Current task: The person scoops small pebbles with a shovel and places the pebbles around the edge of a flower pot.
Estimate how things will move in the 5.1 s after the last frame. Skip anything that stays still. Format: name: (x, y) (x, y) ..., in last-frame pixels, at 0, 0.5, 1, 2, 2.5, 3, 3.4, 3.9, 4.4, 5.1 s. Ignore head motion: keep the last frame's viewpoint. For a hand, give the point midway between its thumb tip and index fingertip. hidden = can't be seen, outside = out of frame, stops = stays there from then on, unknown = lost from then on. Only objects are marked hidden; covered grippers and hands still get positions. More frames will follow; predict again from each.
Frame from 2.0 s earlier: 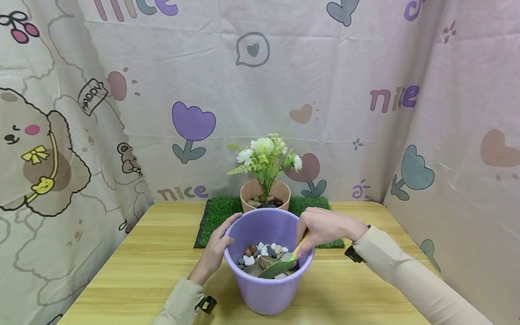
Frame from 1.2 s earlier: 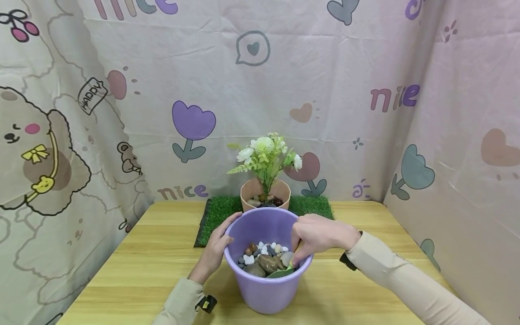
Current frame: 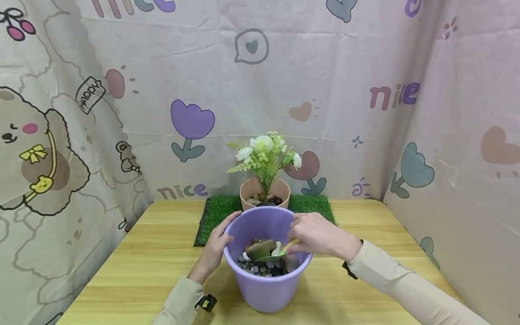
small green shovel with yellow handle: (278, 253) (277, 250) (274, 246) (270, 234) (277, 225) (284, 214) (285, 206) (279, 195) (272, 198) (279, 196)
olive-brown oval stone: (258, 253) (257, 250) (252, 247) (247, 235) (252, 221) (260, 208) (263, 200) (262, 192) (257, 199) hidden
right hand: (285, 254) (284, 250) (281, 246) (278, 234) (286, 226) (293, 218) (295, 209) (287, 198) (280, 202) (285, 196)

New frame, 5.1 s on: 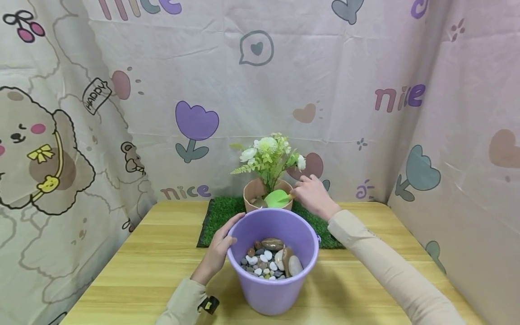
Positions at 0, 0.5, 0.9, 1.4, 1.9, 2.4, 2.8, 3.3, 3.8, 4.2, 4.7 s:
small green shovel with yellow handle: (283, 198) (285, 195) (284, 191) (286, 194) (283, 202) (283, 216) (281, 233) (282, 237) (282, 249) (286, 249) (284, 241)
right hand: (289, 198) (294, 194) (294, 192) (296, 200) (295, 208) (295, 224) (294, 237) (295, 241) (296, 250) (297, 250) (295, 245)

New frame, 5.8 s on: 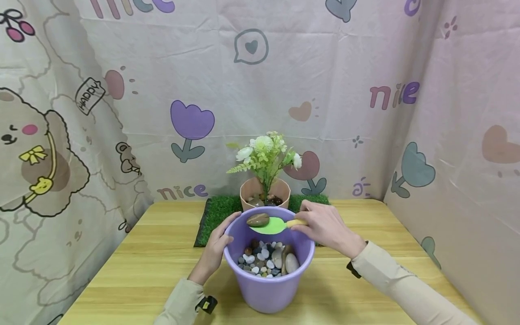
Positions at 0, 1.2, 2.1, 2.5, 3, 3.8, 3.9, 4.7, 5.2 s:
small green shovel with yellow handle: (278, 225) (281, 222) (288, 203) (289, 201) (286, 198) (284, 199) (284, 199) (284, 207) (281, 229)
glossy brown oblong stone: (258, 219) (261, 216) (273, 198) (275, 195) hidden hidden hidden hidden hidden
right hand: (290, 230) (290, 227) (297, 211) (297, 211) (294, 207) (292, 207) (292, 208) (293, 214) (292, 231)

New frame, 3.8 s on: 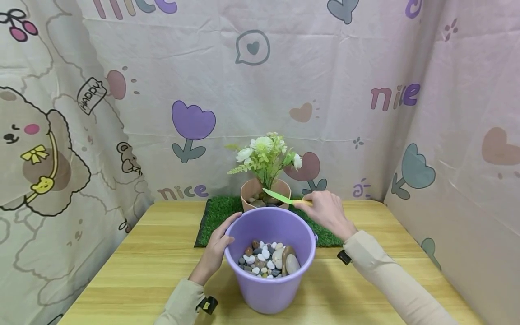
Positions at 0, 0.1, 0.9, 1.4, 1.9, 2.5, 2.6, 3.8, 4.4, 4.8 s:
small green shovel with yellow handle: (285, 200) (285, 200) (285, 208) (283, 229) (289, 246) (289, 261) (289, 260) (288, 265) (286, 247) (285, 242)
pale pinkish-grey oval stone: (292, 264) (292, 264) (292, 264) (292, 264) (292, 264) hidden hidden hidden (279, 237) (275, 235)
flat grey-beige stone: (278, 258) (278, 258) (278, 258) (278, 258) (278, 258) hidden hidden hidden (264, 244) (265, 260)
right hand: (293, 208) (293, 208) (294, 214) (293, 231) (298, 245) (298, 255) (294, 254) (291, 258) (298, 244) (294, 246)

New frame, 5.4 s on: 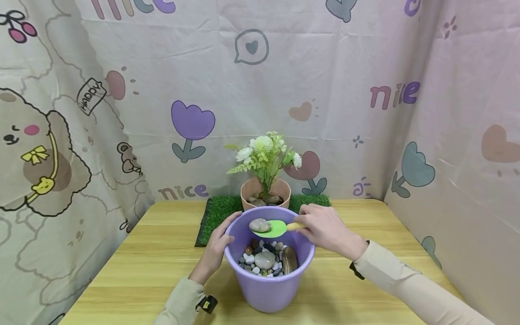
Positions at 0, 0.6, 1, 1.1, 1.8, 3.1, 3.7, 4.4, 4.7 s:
small green shovel with yellow handle: (280, 227) (279, 224) (279, 224) (279, 225) (280, 223) (272, 196) (275, 191) (278, 199) (281, 214)
pale pinkish-grey oval stone: (260, 225) (257, 220) (257, 220) (257, 219) (258, 217) (256, 194) (251, 199) stops
right hand: (289, 232) (292, 229) (292, 230) (291, 230) (293, 228) (280, 199) (284, 196) (289, 207) (290, 220)

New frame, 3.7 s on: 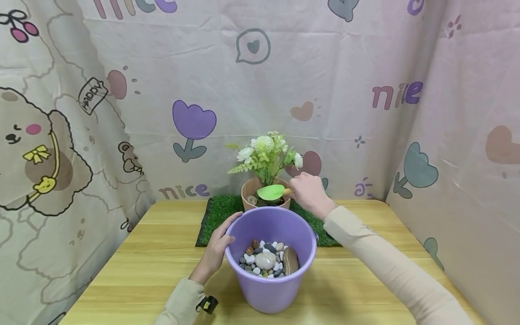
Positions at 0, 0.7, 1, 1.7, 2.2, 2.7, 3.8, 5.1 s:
small green shovel with yellow handle: (276, 191) (279, 200) (281, 215) (281, 229) (281, 248) (284, 260) (281, 240) (276, 225)
flat grey-beige stone: (265, 260) (265, 260) (265, 260) (265, 260) (265, 260) (265, 258) (263, 237) (253, 221)
right hand: (285, 196) (290, 207) (291, 220) (293, 236) (294, 247) (298, 254) (291, 241) (287, 230)

